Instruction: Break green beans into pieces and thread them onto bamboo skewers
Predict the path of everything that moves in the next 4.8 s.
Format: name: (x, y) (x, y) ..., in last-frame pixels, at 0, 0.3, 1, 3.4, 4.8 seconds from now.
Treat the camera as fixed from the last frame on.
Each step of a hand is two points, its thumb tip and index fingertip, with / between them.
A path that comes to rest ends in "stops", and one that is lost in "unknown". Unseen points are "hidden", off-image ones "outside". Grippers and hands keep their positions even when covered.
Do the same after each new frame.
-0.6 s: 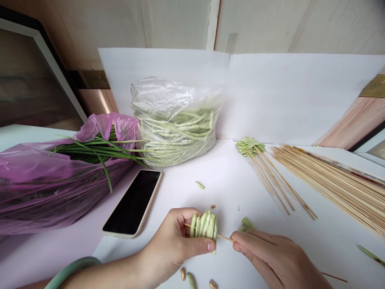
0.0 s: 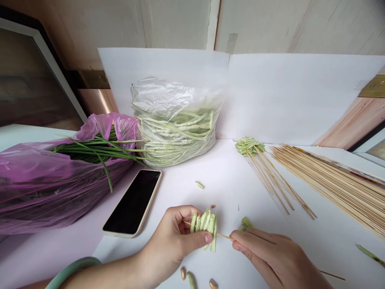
bamboo skewer loaded with bean pieces: (221, 235) (221, 235) (242, 201) (258, 153) (258, 153)
left hand: (220, 238)/(206, 233) (221, 238)/(206, 235) (210, 227)/(204, 215) (204, 258)/(212, 240) (204, 257)/(212, 239)
right hand: (243, 241)/(238, 259) (241, 242)/(235, 259) (252, 220)/(269, 227) (305, 166)/(306, 161) unknown

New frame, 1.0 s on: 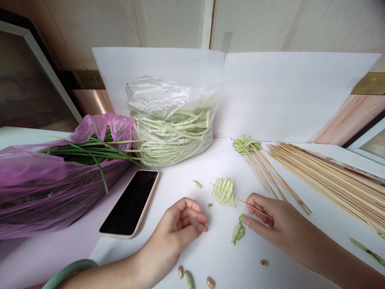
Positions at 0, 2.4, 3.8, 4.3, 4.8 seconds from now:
bamboo skewer loaded with bean pieces: (238, 199) (255, 151) stops
left hand: (206, 225)/(200, 213) (200, 256)/(209, 238) (201, 255)/(208, 237) (191, 213)/(198, 218) (215, 244)/(205, 233)
right hand: (248, 217)/(264, 224) (300, 163)/(301, 158) unknown

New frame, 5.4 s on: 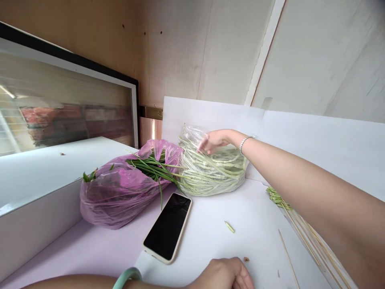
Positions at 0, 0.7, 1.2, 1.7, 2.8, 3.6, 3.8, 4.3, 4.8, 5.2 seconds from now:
long green bean: hidden (219, 139) (236, 87) hidden (304, 169) (292, 194) (292, 200) (278, 207) (288, 223) (285, 222)
left hand: outside outside outside outside (248, 256)/(249, 272) (237, 243)/(235, 256) (235, 243)/(234, 256) (238, 244)/(236, 258) (244, 252)/(245, 279) (248, 262)/(250, 288)
right hand: (200, 153)/(198, 154) (209, 143)/(210, 141) (240, 93)/(242, 90) unknown

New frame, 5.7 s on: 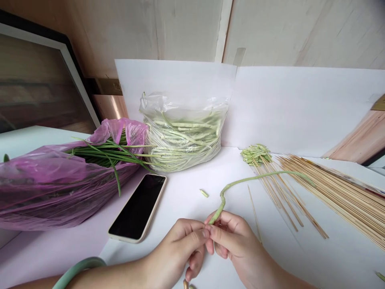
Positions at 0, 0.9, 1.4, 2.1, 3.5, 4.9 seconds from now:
long green bean: (251, 178) (255, 186) (254, 189) (248, 183) (248, 178) (252, 183)
short green bean piece: hidden hidden hidden hidden (195, 225) (193, 250)
left hand: (214, 226)/(210, 253) (207, 236)/(210, 261) (220, 236)/(213, 274) (223, 274)/outside (208, 224)/(212, 234) (218, 235)/(202, 251)
right hand: (204, 220)/(205, 228) (205, 227)/(208, 243) (207, 224)/(214, 246) (210, 223)/(220, 254) (202, 239)/(204, 246) (215, 232)/(214, 251)

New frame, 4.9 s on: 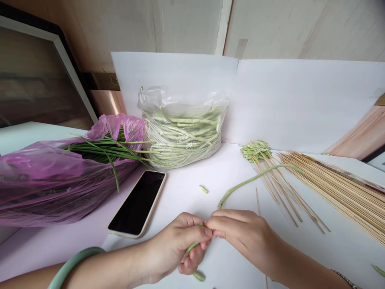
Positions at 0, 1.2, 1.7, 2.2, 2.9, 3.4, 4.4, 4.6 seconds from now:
long green bean: (253, 179) (256, 182) (256, 182) (256, 183) (255, 183) (255, 183) (244, 186) (244, 186)
short green bean piece: (192, 246) hidden (189, 227) (188, 226) (190, 221) (191, 219) (197, 222) (200, 226)
blemished green bean piece: hidden hidden (191, 221) (191, 220) (195, 218) (197, 219) (209, 226) (214, 230)
left hand: (217, 231)/(202, 247) (223, 281)/outside (198, 206)/(206, 224) (195, 208)/(206, 220) (201, 219)/(213, 212) (205, 223)/(214, 219) (215, 231)/(206, 224) (216, 229)/(207, 229)
right hand: (215, 227)/(213, 246) (233, 216)/(232, 230) (225, 221)/(223, 234) (223, 227)/(220, 237) (224, 228)/(220, 236) (222, 231)/(217, 239) (223, 230)/(210, 227) (221, 225)/(219, 240)

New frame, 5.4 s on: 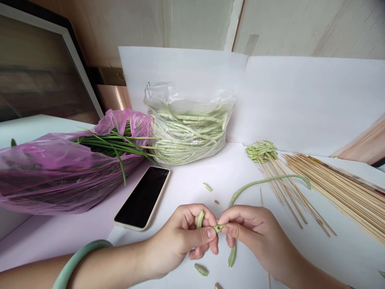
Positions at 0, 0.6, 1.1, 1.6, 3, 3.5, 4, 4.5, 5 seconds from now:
short green bean piece: (200, 219) (196, 211) (213, 223) (215, 225) (202, 241) (203, 241) (206, 241) (210, 240) (214, 239)
blemished green bean piece: (218, 228) (267, 212) (326, 240) outside stops
left hand: (223, 230)/(216, 234) (218, 213)/(211, 217) (207, 231)/(223, 217) (200, 244)/(223, 252) (238, 258)/(240, 269) (229, 250)/(234, 270) unknown
right hand: (221, 223)/(219, 233) (286, 211)/(280, 216) unknown

